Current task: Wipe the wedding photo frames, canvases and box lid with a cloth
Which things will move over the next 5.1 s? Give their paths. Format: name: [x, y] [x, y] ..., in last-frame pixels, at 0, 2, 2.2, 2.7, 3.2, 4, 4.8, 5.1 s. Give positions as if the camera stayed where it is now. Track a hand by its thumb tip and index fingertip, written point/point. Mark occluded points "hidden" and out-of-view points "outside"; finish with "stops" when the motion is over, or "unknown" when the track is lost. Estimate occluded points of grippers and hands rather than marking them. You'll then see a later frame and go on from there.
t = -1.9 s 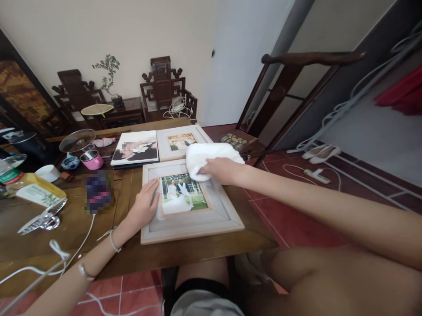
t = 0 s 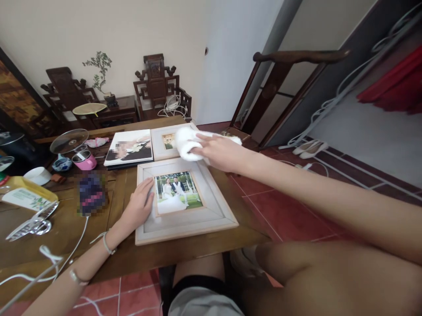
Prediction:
white folded cloth: [196, 143] hidden [186, 200] [174, 162] [180, 200] [170, 165] [210, 190] [199, 157]

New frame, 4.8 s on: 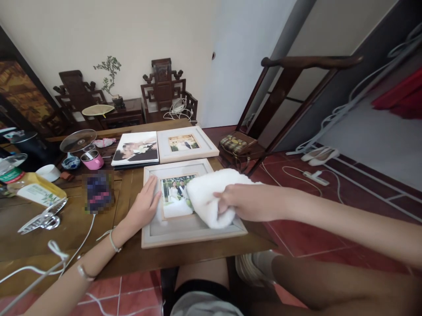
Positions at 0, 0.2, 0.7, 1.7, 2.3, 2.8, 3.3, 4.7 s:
white folded cloth: [216, 193] [206, 160] [212, 158] [224, 153] [214, 185] stops
white frame with green garden wedding photo: [185, 197] [185, 197] [185, 197] [182, 199] [184, 156] [185, 125] [187, 129] [190, 127]
left hand: [160, 192]/[159, 177] [161, 194]/[163, 182] [154, 192]/[149, 174] [151, 183]/[153, 181] unknown
right hand: [240, 207]/[217, 220] [225, 177]/[198, 172] unknown

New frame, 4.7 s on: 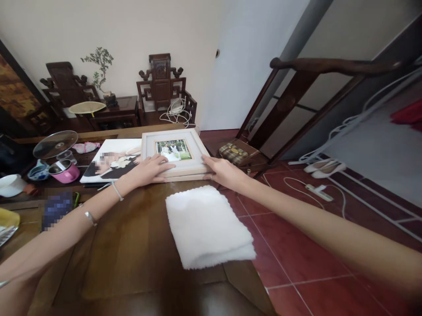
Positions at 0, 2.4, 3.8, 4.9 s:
white folded cloth: [208, 226] [220, 179] [222, 201] [184, 202]
white canvas with close-up wedding portrait: [113, 161] hidden [158, 243] [151, 260]
right hand: [205, 176]/[201, 164] [239, 258]/[251, 194] [259, 266]/[214, 261] [187, 257]/[160, 250]

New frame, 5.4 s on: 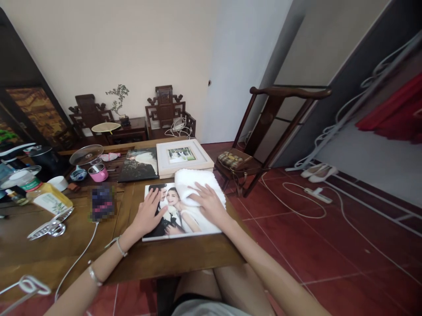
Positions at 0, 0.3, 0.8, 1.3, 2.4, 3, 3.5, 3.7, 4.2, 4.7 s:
white folded cloth: [198, 188] [198, 187] [204, 196] [206, 196] [199, 194] [205, 199] [210, 211] [215, 231] [195, 188] [202, 220]
right hand: [206, 205]/[187, 199] [207, 205]/[189, 201] [209, 209]/[204, 216] [210, 211]/[201, 216] [209, 214]/[190, 210] [219, 219]/[199, 215] [226, 240]/[204, 236] [236, 265]/[213, 263] [200, 205]/[184, 200] [216, 248]/[194, 245]

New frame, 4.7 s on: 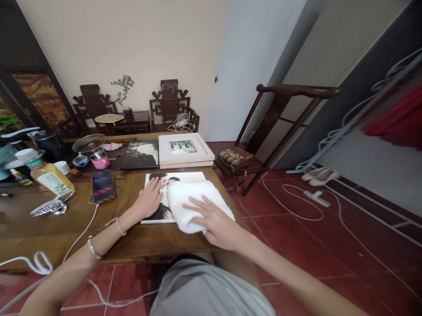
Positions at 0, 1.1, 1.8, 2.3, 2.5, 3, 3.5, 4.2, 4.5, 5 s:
white folded cloth: [198, 204] [188, 193] [187, 207] [186, 180] [172, 192] [200, 191] [159, 173] [207, 191] [208, 208] [201, 178]
left hand: [162, 192]/[162, 181] [161, 193]/[162, 181] [158, 192]/[161, 181] [158, 186]/[158, 178] [152, 178]/[153, 171] [161, 192]/[164, 183] [160, 191]/[164, 186] [160, 192]/[163, 182] stops
right hand: [209, 230]/[188, 226] [195, 216]/[176, 213] [199, 232]/[179, 231] [184, 197]/[170, 190] [177, 214]/[160, 212] [209, 212]/[188, 206] [161, 182]/[146, 179] [217, 214]/[196, 209] [226, 236]/[201, 233] [209, 195]/[193, 191]

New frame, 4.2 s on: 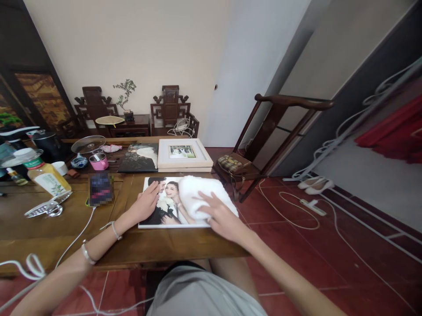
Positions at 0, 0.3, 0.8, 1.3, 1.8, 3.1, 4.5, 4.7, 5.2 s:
white folded cloth: [206, 197] [207, 214] [200, 183] [209, 215] [195, 183] [195, 215] [188, 183] [188, 182] [188, 205]
right hand: [216, 221]/[195, 215] [225, 243]/[200, 239] [208, 201]/[192, 196] [228, 246]/[205, 242] [199, 201]/[184, 196] [210, 241]/[188, 240] [195, 198]/[178, 196] [194, 198]/[178, 195] [201, 230]/[180, 227]

